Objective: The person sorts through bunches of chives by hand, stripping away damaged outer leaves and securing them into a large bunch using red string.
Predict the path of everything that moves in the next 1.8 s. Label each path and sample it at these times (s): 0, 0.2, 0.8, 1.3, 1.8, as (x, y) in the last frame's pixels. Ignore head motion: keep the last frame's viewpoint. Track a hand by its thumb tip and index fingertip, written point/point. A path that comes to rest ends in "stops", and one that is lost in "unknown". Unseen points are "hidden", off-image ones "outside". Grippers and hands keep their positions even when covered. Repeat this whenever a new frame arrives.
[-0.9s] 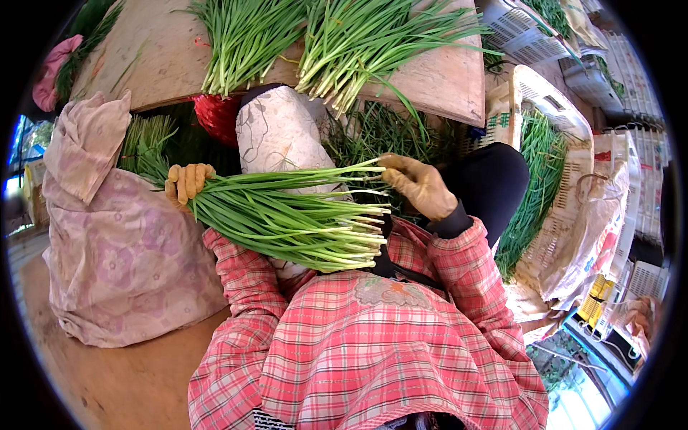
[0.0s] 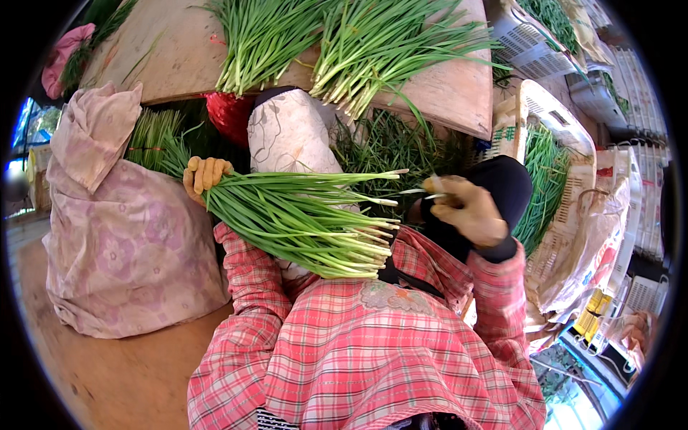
right hand: (440, 198)/(436, 186) (388, 186)/(382, 179) (384, 181)/(383, 182) (402, 175)/(404, 148) (359, 197)/(351, 179)

